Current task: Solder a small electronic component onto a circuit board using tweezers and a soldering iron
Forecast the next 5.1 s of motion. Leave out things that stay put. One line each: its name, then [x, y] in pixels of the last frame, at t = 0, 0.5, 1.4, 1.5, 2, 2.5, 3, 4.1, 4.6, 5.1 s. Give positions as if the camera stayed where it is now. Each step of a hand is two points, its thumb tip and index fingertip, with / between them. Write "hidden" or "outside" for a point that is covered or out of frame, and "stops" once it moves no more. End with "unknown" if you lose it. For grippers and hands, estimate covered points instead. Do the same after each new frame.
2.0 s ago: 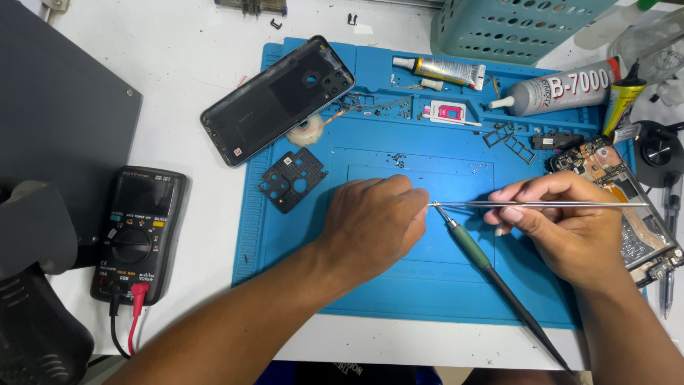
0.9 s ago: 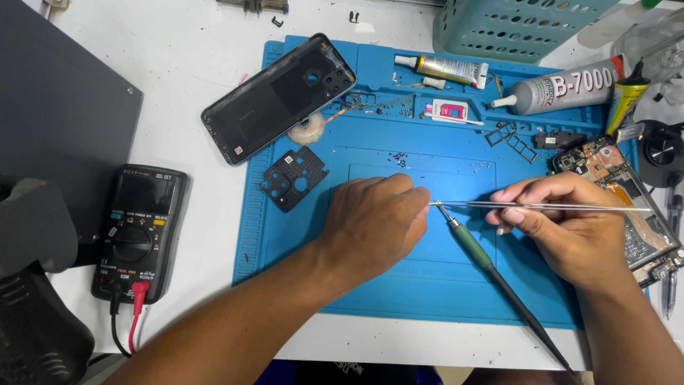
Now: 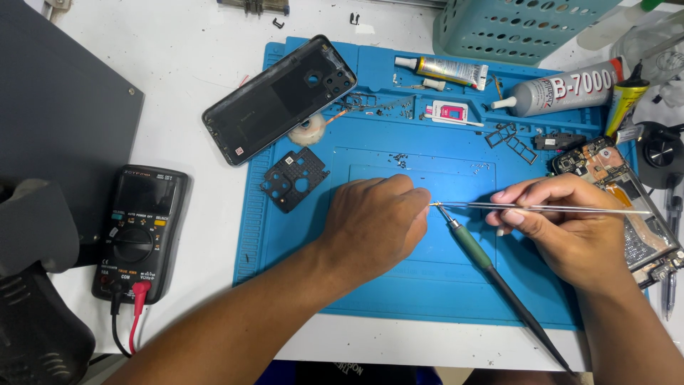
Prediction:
metal tweezers: [545, 209] [547, 209] [546, 209] [545, 209] [546, 210] [546, 210] [547, 210] [566, 199] [558, 204] [550, 207]
right hand: [511, 218]/[525, 207] [510, 217]/[523, 209] [510, 220]/[523, 209] [510, 219]/[524, 209] [511, 220]/[523, 210] [510, 220]/[523, 209] [511, 219]/[522, 210] [531, 207]/[547, 194] [518, 213]/[536, 201] [512, 217]/[525, 205]

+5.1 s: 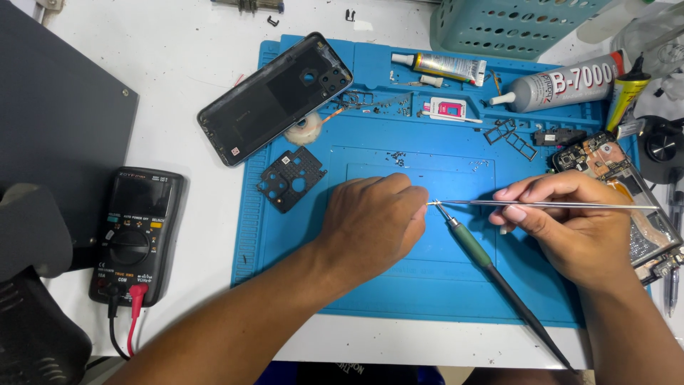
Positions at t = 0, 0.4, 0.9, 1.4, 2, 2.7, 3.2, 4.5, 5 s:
metal tweezers: [549, 204] [549, 205] [550, 205] [558, 201] [592, 222] [536, 246] stops
green-grip soldering iron: [494, 272] [494, 272] [494, 272] [494, 272] [494, 272] [494, 272] [548, 277] outside outside
small thin flex circuit strip: [431, 203] [431, 203] [431, 204] [431, 204] [434, 204] [432, 206] [432, 200] [437, 217] [431, 215]
left hand: [423, 208]/[406, 217] [423, 206]/[404, 218] [422, 208]/[404, 218] [422, 207]/[404, 218] [415, 206]/[406, 218] [416, 207]/[410, 218] [418, 201]/[413, 211] [423, 220]/[420, 229] [418, 215]/[416, 220]
right hand: [512, 215]/[525, 202] [511, 216]/[523, 203] [511, 214]/[524, 204] [519, 210]/[535, 198] [585, 263]/[587, 243] [512, 318]/[534, 301] [564, 315]/[585, 305] outside outside

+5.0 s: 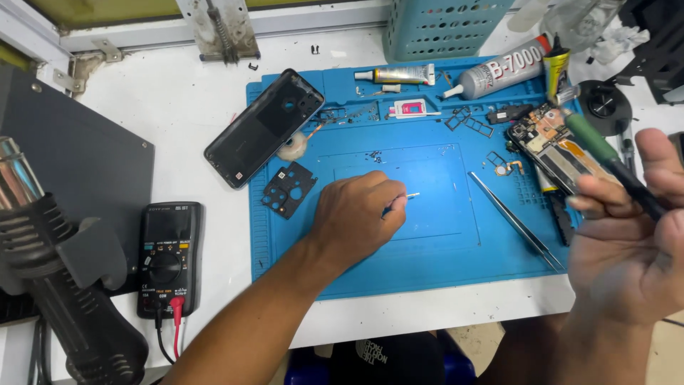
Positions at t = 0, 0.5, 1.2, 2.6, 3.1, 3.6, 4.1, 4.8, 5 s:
green-grip soldering iron: [623, 174] [593, 208] [525, 232] [498, 240] stops
left hand: [397, 199]/[397, 203] [400, 201]/[400, 205] [396, 200]/[396, 206] [395, 207]/[392, 213] [395, 208]/[391, 214] [398, 206]/[393, 212] [397, 214]/[387, 221] [390, 221]/[384, 224] [391, 223]/[386, 223]
right hand: [670, 221]/[651, 179] [579, 198]/[606, 192] [494, 224]/[516, 217] [471, 236]/[487, 233] stops

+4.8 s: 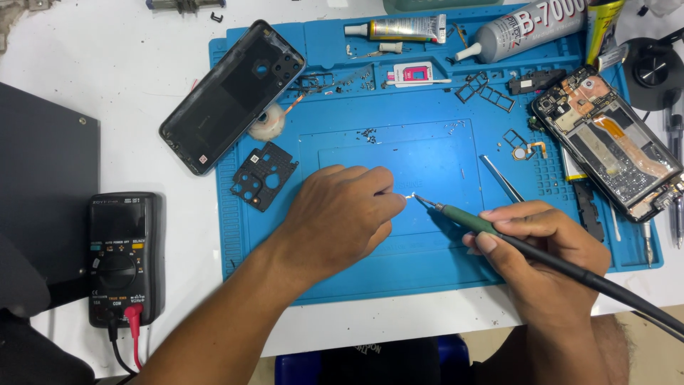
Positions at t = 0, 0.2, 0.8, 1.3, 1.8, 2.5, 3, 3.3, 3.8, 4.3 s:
right hand: [482, 238]/[500, 233] [481, 238]/[499, 234] [482, 237]/[499, 234] [480, 237]/[496, 232] [480, 236]/[495, 231] [481, 237]/[498, 232] [480, 238]/[496, 233] [480, 238]/[496, 233] [480, 240]/[497, 235] [472, 244]/[490, 243]

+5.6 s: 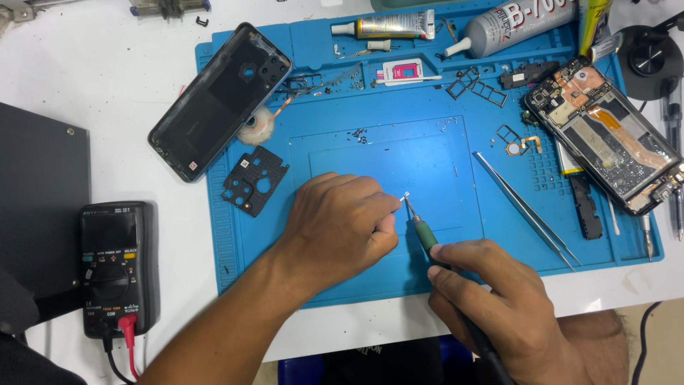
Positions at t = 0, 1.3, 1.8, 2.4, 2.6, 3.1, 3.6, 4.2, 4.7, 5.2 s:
left hand: [374, 211]/[378, 224] [375, 211]/[377, 225] [374, 211]/[374, 226] [378, 213]/[379, 223] [374, 215]/[370, 228] [373, 218]/[365, 230] stops

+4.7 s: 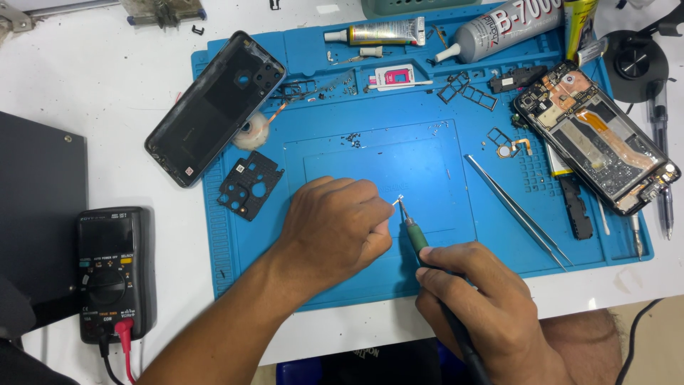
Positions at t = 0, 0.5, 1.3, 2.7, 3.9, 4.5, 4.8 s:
green-grip soldering iron: [436, 277] [437, 277] [438, 277] [437, 276] [481, 275] [501, 245] [500, 245]
right hand: [421, 282]/[423, 276] [422, 278]/[424, 277] [423, 278]/[424, 277] [422, 278]/[424, 277] [454, 272]/[468, 259] [469, 241]/[487, 234] [468, 239]/[486, 234]

